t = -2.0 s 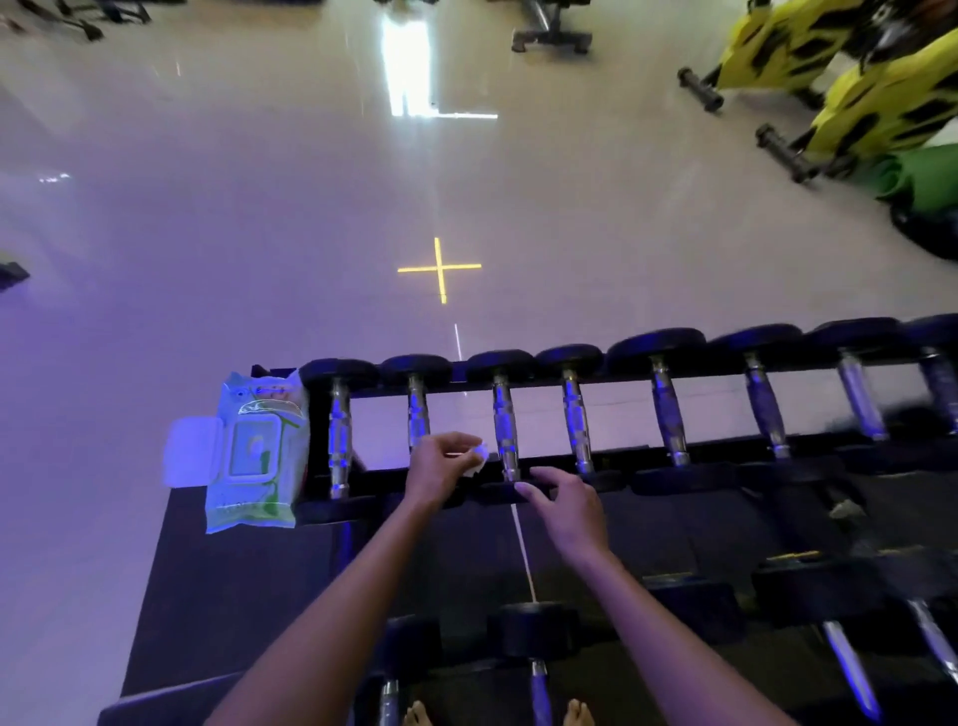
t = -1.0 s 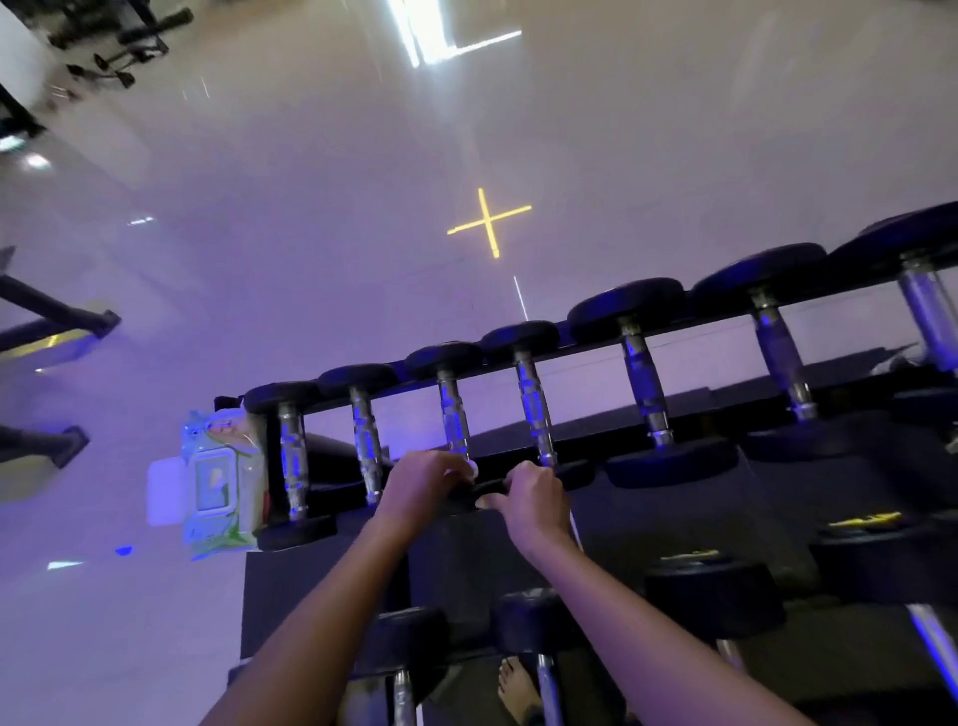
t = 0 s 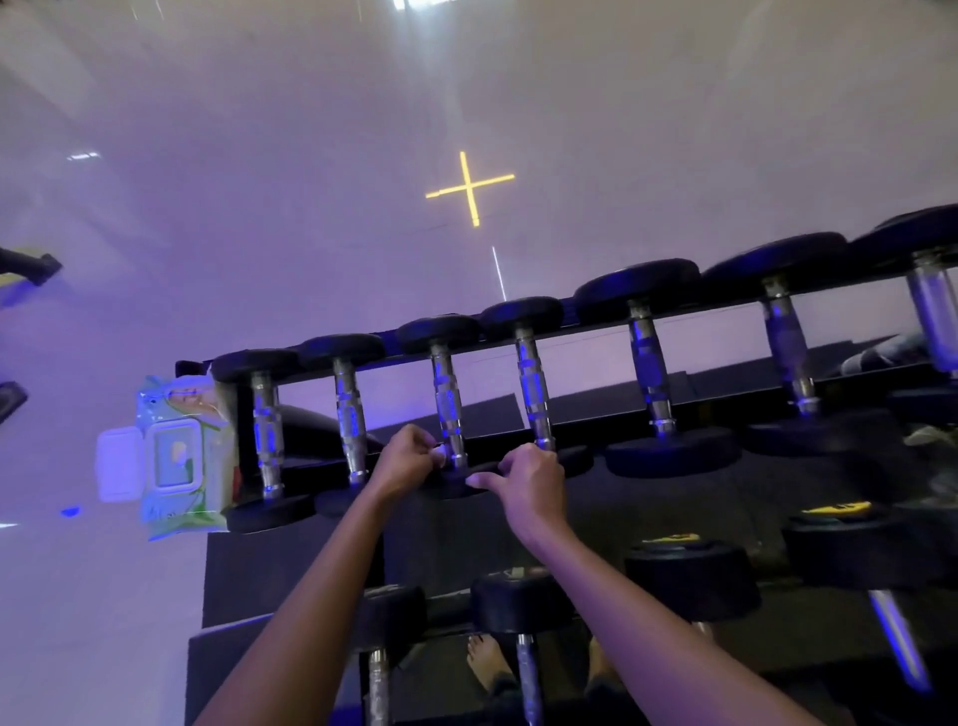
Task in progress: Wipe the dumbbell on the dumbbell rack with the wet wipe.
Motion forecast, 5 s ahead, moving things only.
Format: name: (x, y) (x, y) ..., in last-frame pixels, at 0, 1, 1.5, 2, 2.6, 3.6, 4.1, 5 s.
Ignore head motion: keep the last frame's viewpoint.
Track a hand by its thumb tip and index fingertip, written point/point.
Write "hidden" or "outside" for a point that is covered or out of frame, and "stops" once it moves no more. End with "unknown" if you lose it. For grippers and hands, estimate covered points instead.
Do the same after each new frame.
white wet wipe: (442, 452) (423, 408) (413, 383) (424, 365) (438, 358) (441, 438) (446, 425) (436, 418)
left hand: (441, 456)/(433, 450) (475, 437)/(475, 439) (418, 387)/(430, 381) (425, 366)/(423, 363) (438, 366)/(446, 359) (439, 443)/(446, 441) (453, 443)/(458, 454) (437, 427)/(443, 422)
right hand: (466, 473)/(498, 478) (497, 467)/(504, 467) (475, 476)/(503, 471) (501, 472)/(493, 465) (487, 479)/(483, 459) (492, 485)/(486, 453) (489, 491)/(490, 462) (487, 491)/(491, 475)

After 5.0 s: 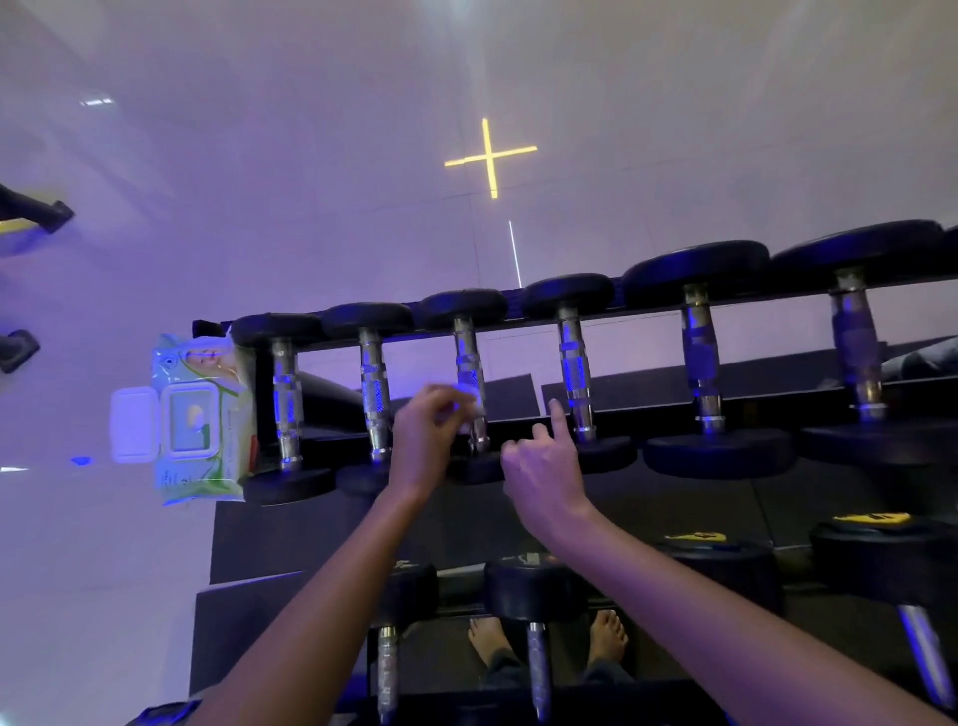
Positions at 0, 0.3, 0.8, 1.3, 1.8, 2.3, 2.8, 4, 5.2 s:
white wet wipe: (467, 398) (463, 355) (467, 346) (480, 339) (459, 364) (453, 380) (563, 422) (565, 425) (550, 323)
left hand: (467, 408)/(474, 404) (461, 357)/(470, 347) (471, 358)/(475, 349) (474, 360)/(480, 358) (462, 364)/(462, 360) (458, 376)/(455, 377) (565, 421)/(573, 417) (566, 431)/(565, 429) (552, 326)/(552, 322)
right hand: (516, 478)/(521, 461) (500, 467)/(505, 441) (475, 446)/(494, 438) (491, 456)/(522, 438) (494, 456)/(523, 442) (491, 459)/(517, 444) (612, 448)/(632, 436) (600, 455)/(630, 459) (628, 447)/(615, 427)

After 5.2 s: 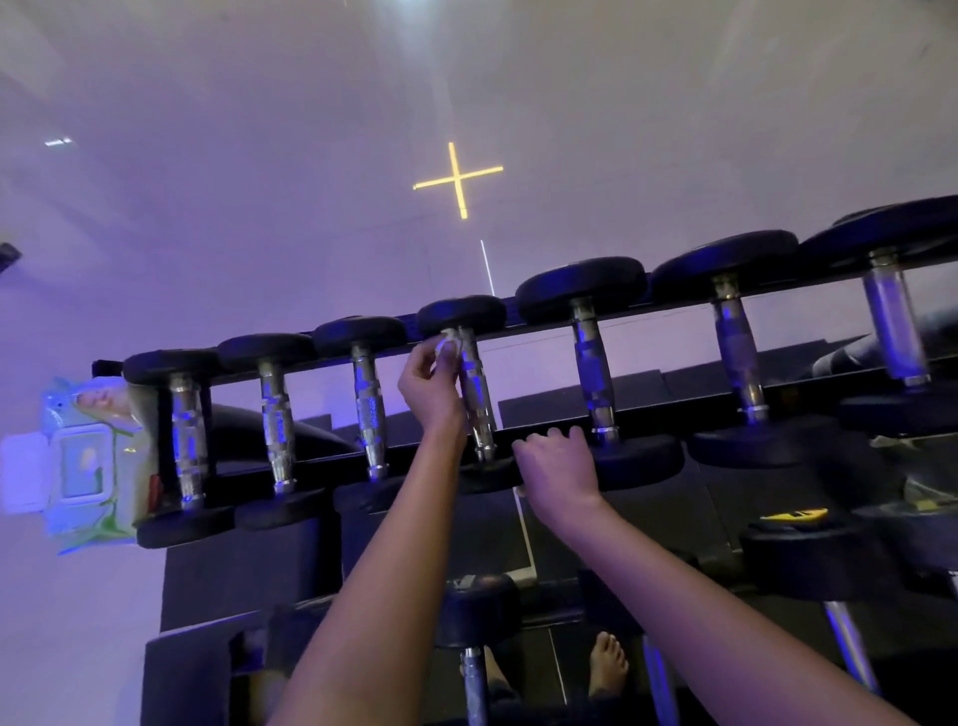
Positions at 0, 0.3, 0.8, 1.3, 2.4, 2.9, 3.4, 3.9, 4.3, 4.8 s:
white wet wipe: (449, 344) (453, 349) (443, 349) (444, 351) (478, 341) (461, 365) (460, 375) (458, 398) (455, 364) (484, 412)
left hand: (452, 348)/(449, 343) (452, 356)/(454, 351) (447, 356)/(445, 350) (447, 354)/(448, 350) (485, 358)/(488, 354) (468, 382)/(475, 374) (468, 388)/(470, 383) (463, 404)/(463, 399) (470, 383)/(469, 376) (482, 430)/(473, 436)
right hand: (530, 463)/(519, 444) (521, 526)/(518, 495) (523, 506)/(517, 499) (526, 463)/(518, 454) (497, 469)/(533, 439) (503, 469)/(530, 465) (501, 470)/(527, 472) (501, 468)/(528, 471) (496, 466)/(511, 456) (491, 462)/(513, 452)

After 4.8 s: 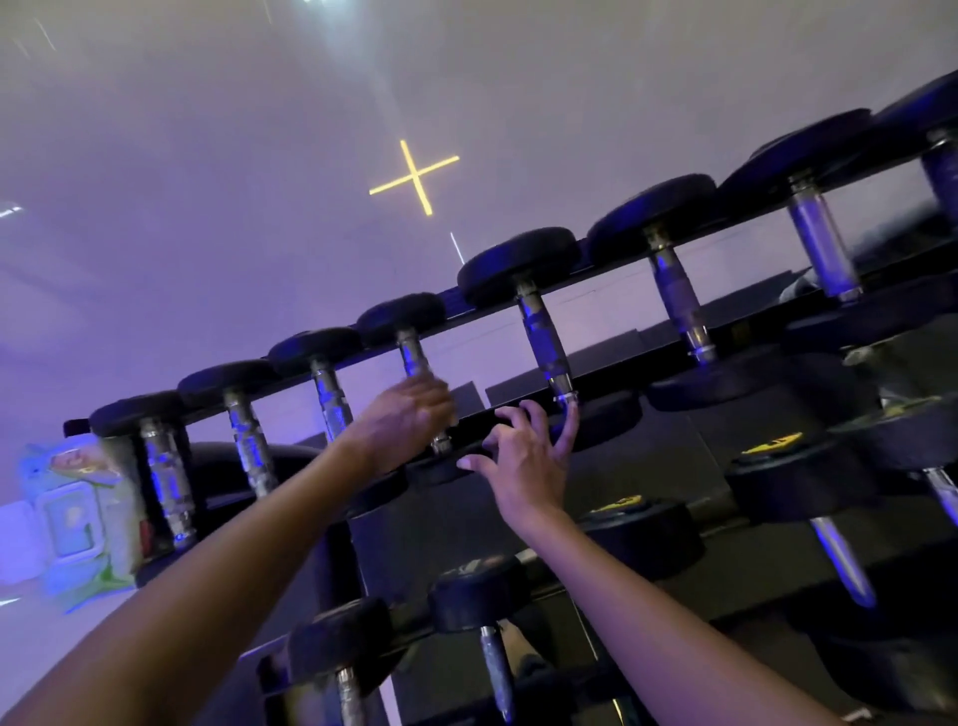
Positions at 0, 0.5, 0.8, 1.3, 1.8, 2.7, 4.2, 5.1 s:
white wet wipe: (448, 401) (447, 410) (447, 415) (413, 408) (414, 365) (429, 434) hidden (542, 392)
left hand: (447, 419)/(442, 426) (448, 406)/(445, 412) (437, 445)/(453, 424) (419, 404)/(416, 406) (401, 384)/(420, 368) (429, 438)/(424, 434) (577, 374)/(584, 377) (544, 408)/(543, 383)
right hand: (459, 448)/(482, 435) (461, 445)/(482, 431) (463, 447)/(485, 434) (459, 449)/(485, 440) (462, 451)/(485, 440) (464, 455)/(482, 443) (600, 423)/(626, 419) (602, 424)/(630, 397)

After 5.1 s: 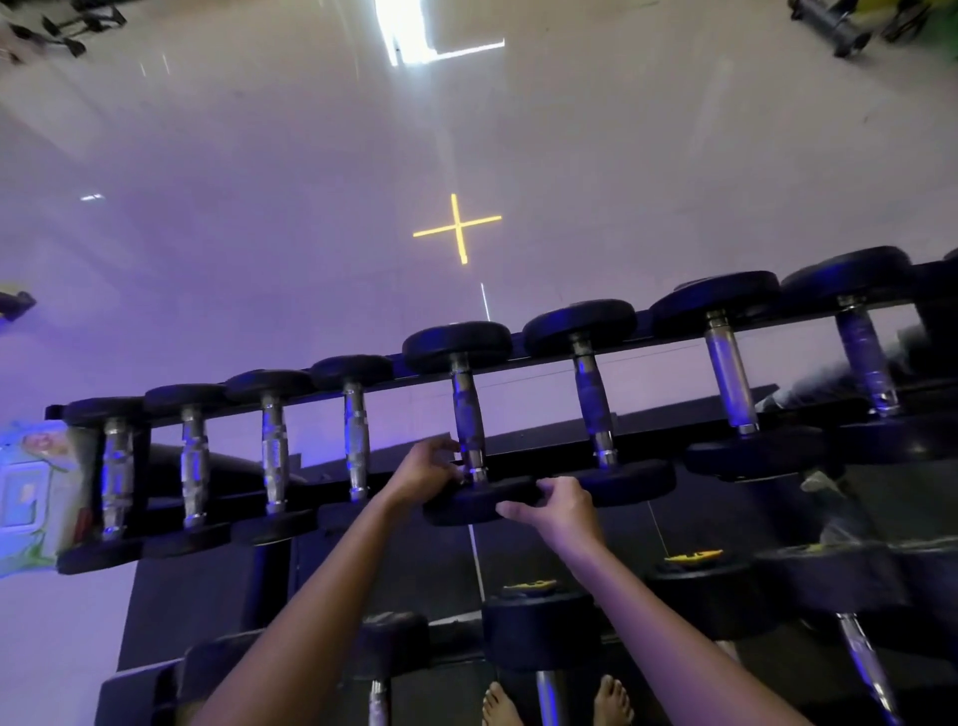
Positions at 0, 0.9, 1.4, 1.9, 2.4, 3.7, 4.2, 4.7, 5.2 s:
white wet wipe: (460, 461) (442, 380) (478, 366) (444, 377) (460, 404) (459, 397) (449, 401) (454, 408) (449, 409)
larger black dumbbell with dark grip: (469, 419) (469, 419) (469, 419) (469, 419) (469, 419) (466, 420) (457, 421) (448, 422) (449, 422)
left hand: (458, 476)/(463, 453) (447, 390)/(447, 375) (475, 403)/(487, 388) (449, 387)/(452, 375) (466, 410)/(467, 406) (467, 409)/(467, 407) (459, 415)/(458, 412) (463, 420)/(465, 417) (458, 423)/(455, 421)
right hand: (495, 502)/(536, 482) (497, 494)/(540, 475) (494, 496)/(540, 476) (495, 495)/(540, 477) (495, 498)/(540, 479) (517, 492)/(506, 472) (507, 512)/(501, 471) (472, 492)/(502, 481) (472, 498)/(515, 474)

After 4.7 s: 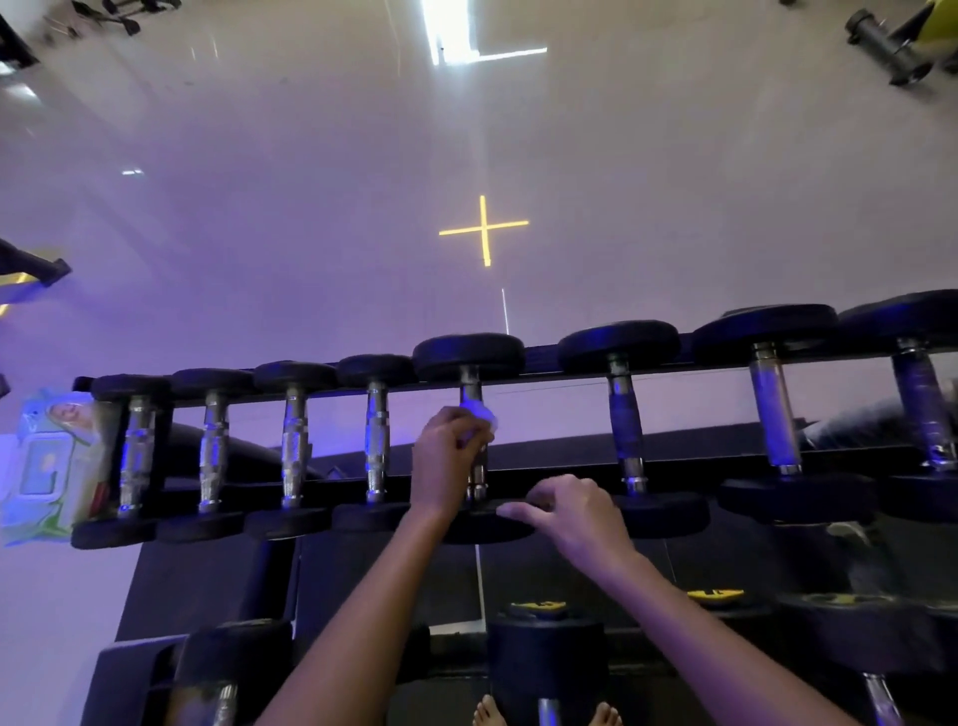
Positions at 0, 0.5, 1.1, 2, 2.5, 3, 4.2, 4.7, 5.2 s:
white wet wipe: (481, 418) (476, 418) (456, 444) (472, 432) (486, 395) (492, 440) (512, 451) (641, 461) (649, 473)
left hand: (489, 432)/(492, 428) (484, 434)/(481, 432) (456, 447)/(456, 438) (471, 446)/(477, 437) (471, 419)/(482, 418) (473, 462)/(501, 444) (520, 436)/(523, 432) (660, 455)/(651, 455) (629, 498)/(631, 498)
right hand: (495, 508)/(525, 499) (493, 513)/(538, 491) (497, 515)/(536, 489) (497, 516)/(537, 493) (498, 513)/(537, 491) (499, 513)/(538, 491) (560, 505)/(564, 515) (701, 497)/(709, 534) (660, 512)/(684, 510)

